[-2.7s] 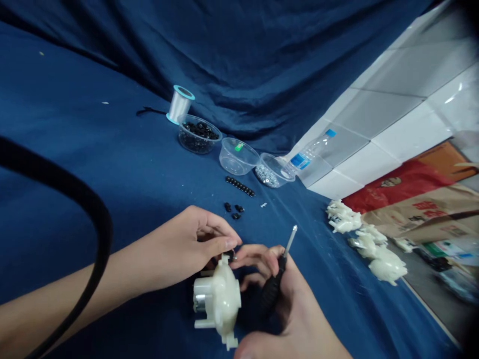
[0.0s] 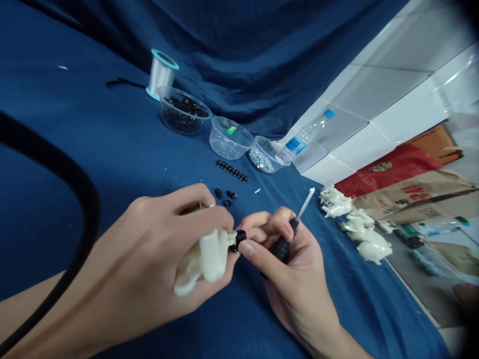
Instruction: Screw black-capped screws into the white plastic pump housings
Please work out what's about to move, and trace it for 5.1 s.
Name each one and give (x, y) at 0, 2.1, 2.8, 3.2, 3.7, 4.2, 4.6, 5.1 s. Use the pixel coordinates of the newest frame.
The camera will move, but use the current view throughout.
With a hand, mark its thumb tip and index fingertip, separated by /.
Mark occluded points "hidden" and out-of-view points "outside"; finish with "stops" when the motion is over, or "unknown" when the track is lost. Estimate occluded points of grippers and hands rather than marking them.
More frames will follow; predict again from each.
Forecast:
white plastic pump housing: (207, 255) (210, 278) (212, 283) (215, 292) (206, 252) (211, 247) (211, 251) (208, 239)
black-handled screwdriver: (293, 226) (274, 233) (279, 233) (274, 234) (312, 241) (298, 226) (301, 229) (306, 224)
black-capped screw: (239, 239) (236, 254) (241, 252) (240, 259) (245, 250) (246, 251) (246, 252) (251, 248)
left hand: (224, 242)/(232, 237) (207, 250)/(220, 252) (216, 250)/(226, 248) (221, 256)/(226, 254) (229, 253)/(235, 240) (234, 253)/(234, 233) (230, 257)/(231, 238) (228, 249)/(227, 223)
right hand: (242, 243)/(282, 242) (223, 261)/(271, 256) (228, 273)/(276, 250) (223, 280)/(269, 252) (241, 265)/(299, 258) (246, 261)/(293, 241) (247, 260)/(293, 244) (252, 255)/(297, 239)

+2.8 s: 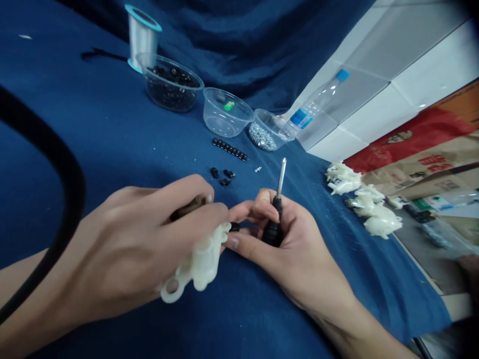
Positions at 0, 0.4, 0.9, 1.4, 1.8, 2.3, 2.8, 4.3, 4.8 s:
white plastic pump housing: (200, 259) (204, 267) (189, 229) (196, 225) (196, 228) (195, 217) (187, 178) stops
black-handled screwdriver: (277, 205) (272, 207) (316, 210) (299, 196) (304, 200) (310, 194) (321, 193) (305, 211) (299, 212)
black-capped screw: (234, 227) (235, 235) (238, 224) (240, 226) (240, 227) (246, 222) (253, 215) (242, 235) (240, 236)
left hand: (209, 227)/(218, 224) (212, 232)/(220, 231) (222, 229)/(227, 215) (228, 229)/(227, 208) (224, 234)/(224, 213) (222, 226)/(220, 199) (227, 216)/(248, 225) unknown
right hand: (219, 249)/(274, 224) (217, 257)/(266, 227) (235, 240)/(299, 230) (239, 236)/(294, 214) (241, 235)/(294, 217) (247, 229)/(298, 211) (254, 228)/(306, 210) (235, 248)/(290, 228) (233, 249)/(288, 234)

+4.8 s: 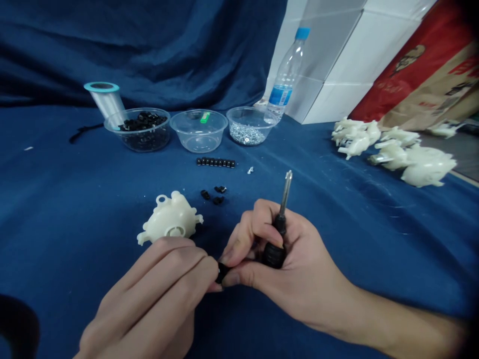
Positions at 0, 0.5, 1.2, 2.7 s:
black-handled screwdriver: (280, 222) (278, 224) (266, 207) (269, 248)
black-capped screw: (222, 272) (221, 274) (228, 284) (209, 252)
right hand: (218, 290)/(275, 252) (223, 278)/(272, 251) (229, 278)/(263, 226) (288, 246)/(262, 235)

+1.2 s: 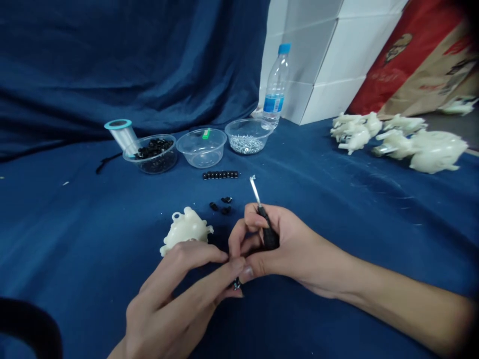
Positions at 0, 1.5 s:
black-handled screwdriver: (263, 214) (271, 250)
black-capped screw: (237, 283) (219, 258)
left hand: (228, 272)/(241, 265) (225, 256)/(226, 251)
right hand: (236, 277)/(263, 231) (289, 247)/(262, 240)

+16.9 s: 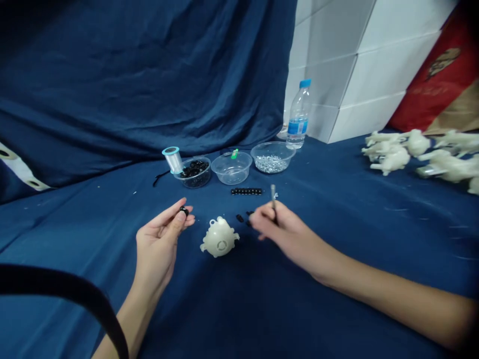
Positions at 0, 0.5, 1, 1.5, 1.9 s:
white plastic pump housing: (219, 238) (231, 227) (233, 222) (233, 220) (240, 225)
black-handled screwdriver: (275, 210) (256, 212) (264, 213) (267, 208) (259, 227)
black-capped screw: (184, 211) (197, 230) (205, 236) (200, 227) (199, 224)
left hand: (189, 212)/(184, 201) (202, 232)/(195, 226) (213, 238)/(209, 234) (205, 228)/(203, 219) (200, 224)/(202, 218)
right hand: (251, 221)/(261, 227) (221, 241)/(251, 218) (229, 235)/(258, 223) (229, 230)/(262, 215) (241, 208)/(235, 220)

